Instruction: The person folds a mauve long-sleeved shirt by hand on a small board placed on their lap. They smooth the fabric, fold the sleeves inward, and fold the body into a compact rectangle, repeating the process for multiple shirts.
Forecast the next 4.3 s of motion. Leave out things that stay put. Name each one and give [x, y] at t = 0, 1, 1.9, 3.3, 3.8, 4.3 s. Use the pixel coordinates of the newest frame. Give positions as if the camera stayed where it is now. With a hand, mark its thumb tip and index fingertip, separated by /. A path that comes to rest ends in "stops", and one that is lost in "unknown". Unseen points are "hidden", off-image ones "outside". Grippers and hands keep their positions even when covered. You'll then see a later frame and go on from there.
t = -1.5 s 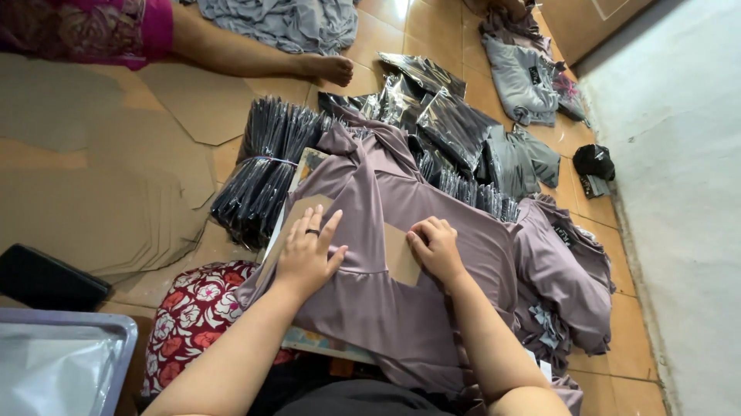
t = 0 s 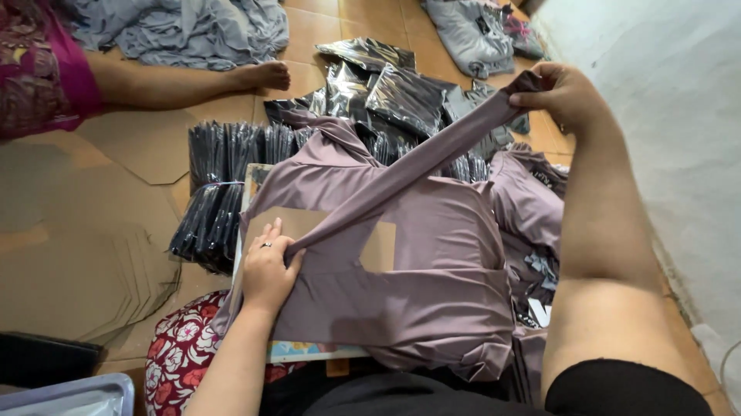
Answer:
mauve long-sleeved shirt: [359, 272] [379, 282] [382, 268] [368, 265] [394, 260] [378, 264]
left hand: [303, 252]/[294, 249] [283, 268]/[289, 267] [386, 269]/[392, 222] [336, 202]/[340, 190] [342, 148]/[305, 157] [302, 115]/[304, 119]
right hand: [512, 105]/[522, 91] [521, 282]/[509, 279] [553, 254]/[552, 253] [376, 216]/[372, 214] [379, 222]/[378, 220] [372, 224]/[374, 217]

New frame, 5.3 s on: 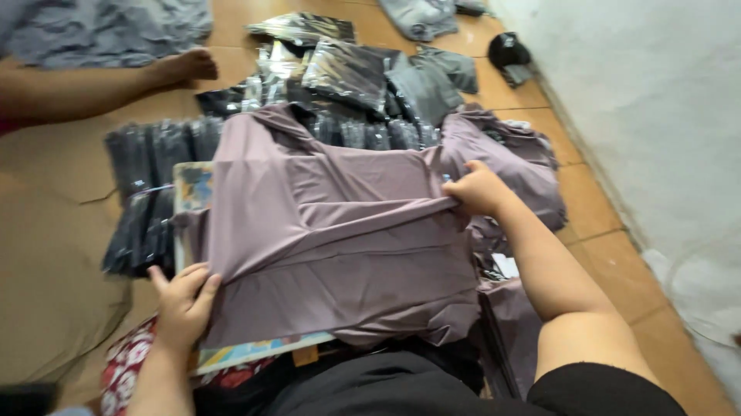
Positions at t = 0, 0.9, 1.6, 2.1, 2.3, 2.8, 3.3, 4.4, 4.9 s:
mauve long-sleeved shirt: [324, 248] [326, 251] [304, 258] [296, 258] [305, 269] [350, 265] [339, 277] [353, 264] [353, 264]
left hand: [217, 280]/[217, 280] [210, 282]/[210, 292] [220, 279]/[221, 283] [226, 288]/[219, 284] [222, 297]/[223, 281] [213, 291]/[219, 286] [265, 248]/[274, 231] [365, 301]/[372, 243] [365, 298]/[371, 242]
right hand: [461, 206]/[455, 198] [490, 246]/[495, 233] [277, 150]/[289, 154] [355, 92]/[318, 88] [507, 165]/[491, 151] [615, 335]/[599, 330] [459, 238]/[453, 241] [456, 235]/[444, 244] [473, 235]/[477, 224]

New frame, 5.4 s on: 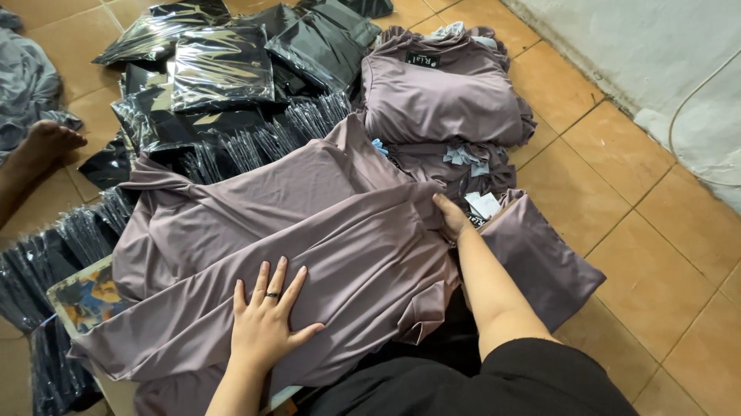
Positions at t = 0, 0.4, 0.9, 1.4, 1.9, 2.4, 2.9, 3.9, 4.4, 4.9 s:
mauve long-sleeved shirt: [307, 287] [304, 284] [299, 291] [287, 302] [287, 295] [284, 295] [285, 297] [244, 338] [211, 367] [206, 363]
left hand: [322, 326]/[304, 270] [323, 328]/[303, 272] [322, 323]/[306, 272] [390, 226]/[396, 213] [390, 227]/[395, 215] [389, 229]/[395, 216] [387, 231]/[394, 218] [353, 261]/[348, 246] [142, 404]/[143, 367] outside/[74, 399]
right hand: [433, 195]/[426, 192] [447, 200]/[444, 190] [402, 235]/[391, 218] [416, 253]/[405, 238] [418, 273]/[419, 267] [434, 268]/[445, 270] [433, 222]/[429, 212] [378, 344]/[346, 302] [332, 377]/[298, 350] [281, 355]/[255, 314]

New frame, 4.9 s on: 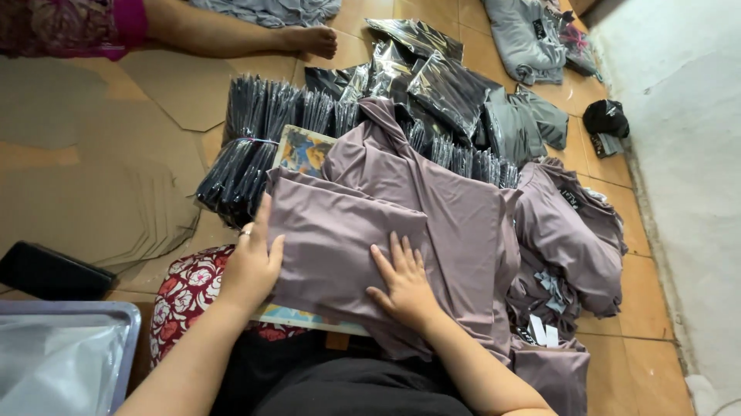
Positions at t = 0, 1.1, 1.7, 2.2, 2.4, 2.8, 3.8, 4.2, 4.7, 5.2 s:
mauve long-sleeved shirt: [345, 248] [350, 251] [635, 340] [576, 410] [564, 405] [574, 397] stops
mauve long-sleeved shirt: [446, 220] [446, 220] [446, 220] [446, 220] [446, 220] [426, 244] [404, 235] [429, 238] [440, 245] [402, 230]
left hand: [283, 240]/[269, 194] [280, 246]/[279, 208] [374, 214]/[391, 196] [400, 233]/[414, 218] [385, 232]/[397, 216] [384, 259]/[393, 225] [421, 365]/[439, 339] [397, 252]/[417, 252] [296, 199]/[314, 176] [177, 238]/[140, 222]
right hand: [367, 291]/[373, 249] [378, 274]/[372, 259] [593, 391]/[591, 382] outside outside [545, 355]/[558, 346] [521, 363]/[522, 354] [522, 346]/[546, 309] [651, 329]/[645, 285] [611, 264]/[594, 243]

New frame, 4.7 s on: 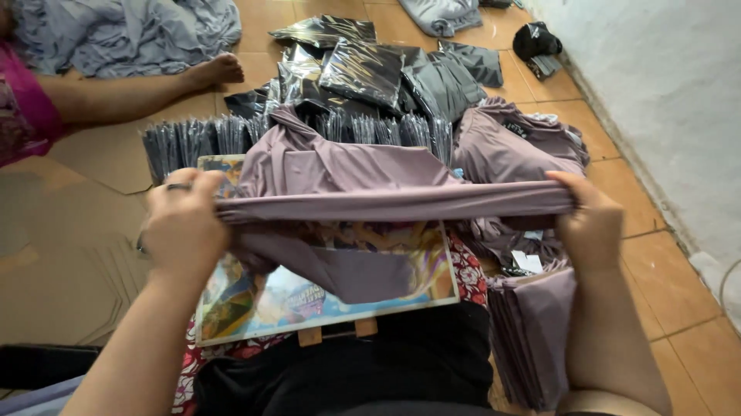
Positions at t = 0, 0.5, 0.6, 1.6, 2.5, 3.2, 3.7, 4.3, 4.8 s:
mauve long-sleeved shirt: [353, 202] [330, 203] [318, 170] [345, 237] [327, 240] [336, 243] stops
left hand: [208, 206]/[219, 181] [125, 279]/[85, 275] [140, 250]/[113, 252] [256, 359]/[256, 368] [262, 307]/[223, 279] [98, 283]/[61, 276] [129, 294]/[88, 290] [91, 300]/[100, 308] [82, 298]/[93, 309]
right hand: [567, 211]/[549, 173] [535, 168]/[517, 155] [539, 105]/[519, 90] [536, 306]/[511, 295] [394, 169]/[396, 143] [370, 181]/[372, 151] [368, 187]/[369, 160] stops

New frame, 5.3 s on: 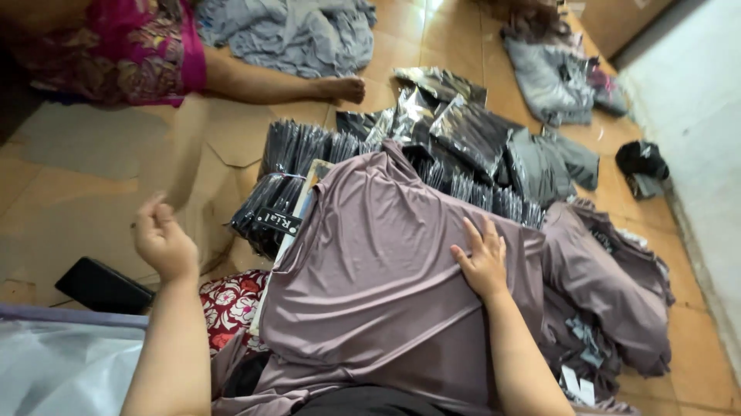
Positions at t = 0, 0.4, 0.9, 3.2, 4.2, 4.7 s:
mauve long-sleeved shirt: [394, 283] [394, 283] [394, 283] [403, 286] [411, 252] [417, 255]
brown cardboard insert: [185, 156] [368, 360] [391, 274] [433, 293] stops
left hand: [161, 210]/[165, 200] [277, 301]/[290, 310] [254, 285]/[256, 286] [249, 384]/[237, 390] [350, 158]/[336, 124] [312, 246]/[306, 244]
right hand: [454, 247]/[466, 219] [458, 308]/[502, 291] [470, 305]/[463, 284] outside/[538, 386] [556, 317]/[542, 311] [568, 333]/[565, 325]

